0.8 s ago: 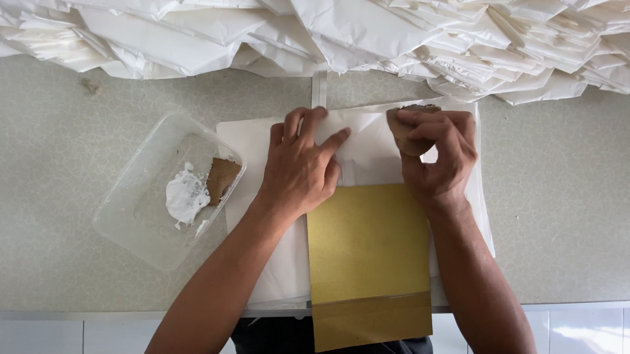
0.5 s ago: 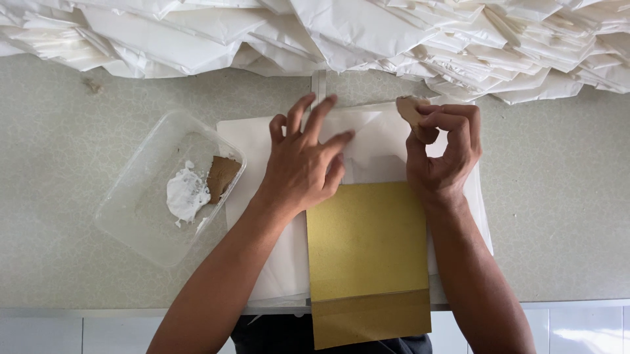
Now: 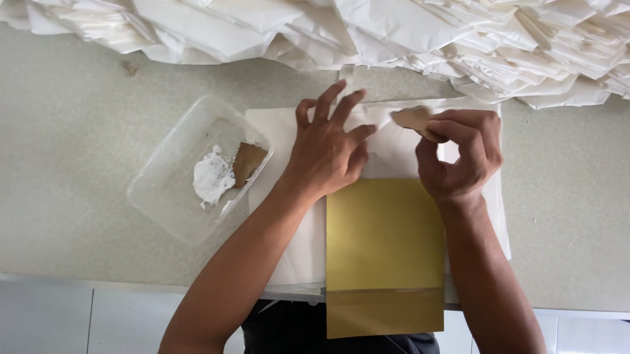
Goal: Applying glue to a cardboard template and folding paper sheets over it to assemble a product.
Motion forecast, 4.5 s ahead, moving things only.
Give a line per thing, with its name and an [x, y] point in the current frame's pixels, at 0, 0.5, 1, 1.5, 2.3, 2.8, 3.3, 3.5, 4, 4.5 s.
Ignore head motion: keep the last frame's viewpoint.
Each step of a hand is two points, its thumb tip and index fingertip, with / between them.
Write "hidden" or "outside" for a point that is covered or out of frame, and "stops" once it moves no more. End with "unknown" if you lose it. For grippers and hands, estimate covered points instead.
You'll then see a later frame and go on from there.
brown cardboard glue spreader: [417, 122] [198, 182] [218, 194] stops
white paper sheets: [386, 163] [386, 163] [386, 163] [388, 163] [388, 164] [390, 163] [388, 164] [387, 163] [388, 163] [362, 166]
left hand: [361, 146]/[371, 125] [358, 149]/[367, 138] [359, 144]/[365, 114] [353, 147]/[366, 116] [352, 143]/[363, 115] [352, 144]/[364, 115] [353, 144]/[364, 115] [351, 144]/[363, 115] [353, 143]/[365, 113] [351, 145]/[351, 108]
right hand: [433, 127]/[428, 133] [214, 186]/[199, 186] [319, 185]/[326, 179] [448, 99]/[463, 106] [444, 168]/[454, 146] [418, 172]/[436, 149] [431, 158]/[442, 151] [446, 151]/[445, 151] [515, 134]/[522, 126] [374, 156]/[369, 125]

